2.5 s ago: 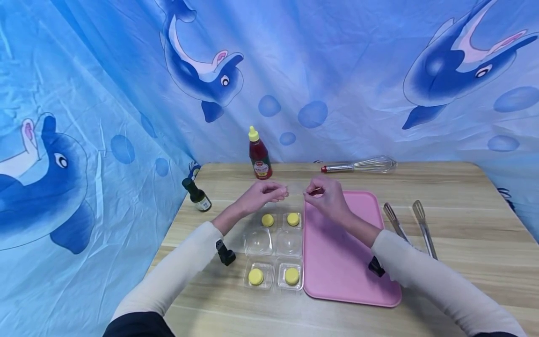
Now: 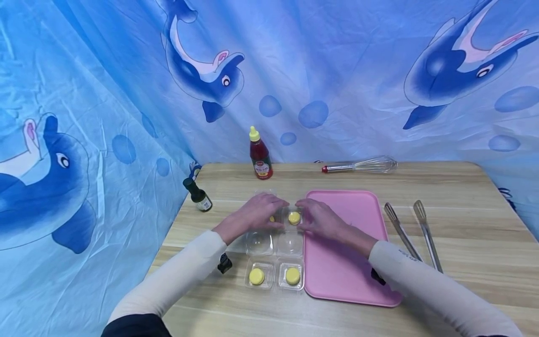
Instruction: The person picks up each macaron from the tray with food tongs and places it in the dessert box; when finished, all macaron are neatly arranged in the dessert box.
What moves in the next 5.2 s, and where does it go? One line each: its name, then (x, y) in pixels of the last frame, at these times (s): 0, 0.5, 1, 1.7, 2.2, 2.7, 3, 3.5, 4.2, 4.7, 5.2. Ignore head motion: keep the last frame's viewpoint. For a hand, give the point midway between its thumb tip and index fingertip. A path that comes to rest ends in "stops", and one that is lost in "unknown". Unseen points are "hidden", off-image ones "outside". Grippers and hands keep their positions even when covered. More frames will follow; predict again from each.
left hand: (282, 218) (283, 218) (284, 218) (259, 187) (246, 195) (249, 198) (249, 195) (255, 191) (257, 196) (258, 198) (257, 204)
right hand: (293, 217) (294, 218) (294, 217) (283, 196) (274, 195) (269, 197) (269, 192) (276, 189) (277, 195) (276, 201) (266, 207)

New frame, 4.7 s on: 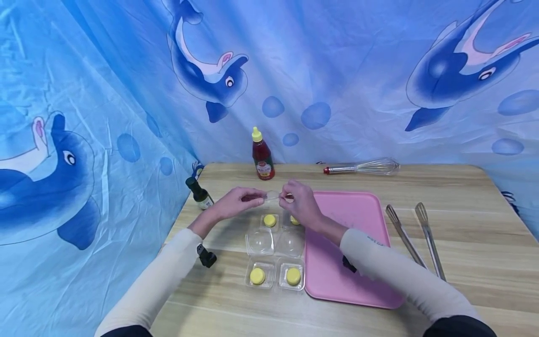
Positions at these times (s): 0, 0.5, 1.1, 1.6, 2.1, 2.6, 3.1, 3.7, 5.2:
clear plastic dessert box lid: (272, 197) (270, 205) (268, 213) (268, 216) stops
left hand: (260, 198) (259, 204) (258, 211) (258, 214) (258, 216) (258, 219) (258, 219) (258, 219) (272, 231)
right hand: (278, 201) (268, 207) (266, 214) (266, 216) (267, 218) (267, 219) (267, 219) (268, 219) (294, 227)

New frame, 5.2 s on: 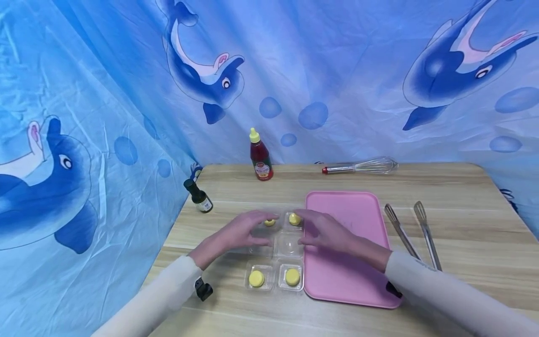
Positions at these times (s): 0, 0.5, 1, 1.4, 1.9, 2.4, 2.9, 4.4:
left hand: (270, 232) (273, 243) (274, 245) (275, 245) (274, 246) (275, 246) (275, 243) (281, 238)
right hand: (292, 227) (299, 244) (298, 247) (298, 246) (297, 246) (297, 245) (297, 242) (303, 242)

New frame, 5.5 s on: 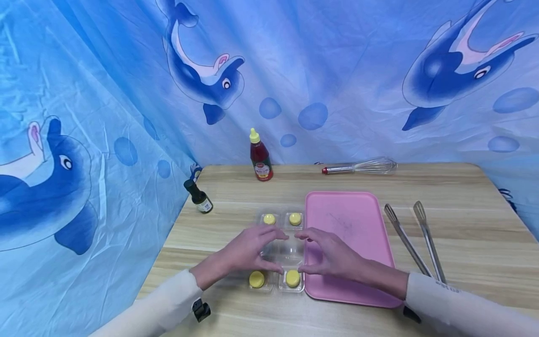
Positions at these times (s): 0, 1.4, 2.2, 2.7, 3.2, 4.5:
clear plastic dessert box lid: (291, 253) (291, 275) stops
left hand: (282, 258) (282, 282) stops
right hand: (293, 256) (293, 281) stops

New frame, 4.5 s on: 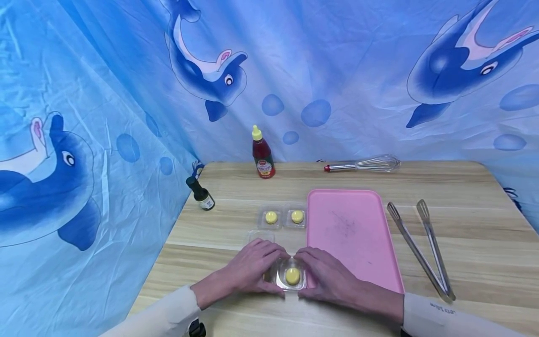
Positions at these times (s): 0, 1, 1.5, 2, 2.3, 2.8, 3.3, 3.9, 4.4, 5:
left hand: (282, 279) (283, 280) (283, 280) (283, 277) (283, 277) (284, 276) (283, 277) (282, 278) (277, 262) (247, 237)
right hand: (292, 279) (293, 279) (293, 280) (292, 277) (293, 277) (293, 275) (292, 276) (291, 278) (289, 268) (270, 246)

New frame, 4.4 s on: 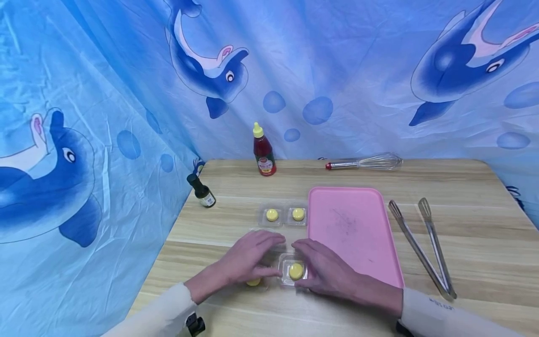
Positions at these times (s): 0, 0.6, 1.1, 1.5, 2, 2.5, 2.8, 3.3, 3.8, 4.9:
clear plastic dessert box lid: (262, 237) (262, 237) (262, 240) (262, 239) (263, 235) (269, 228) (269, 222) (265, 234) (260, 255) (257, 274)
left hand: (278, 260) (248, 234) (246, 240) (248, 242) (248, 236) (258, 229) (259, 223) (251, 233) (247, 255) (247, 275)
right hand: (290, 266) (271, 243) (267, 242) (267, 242) (267, 230) (275, 225) (276, 228) (266, 238) (263, 254) (261, 276)

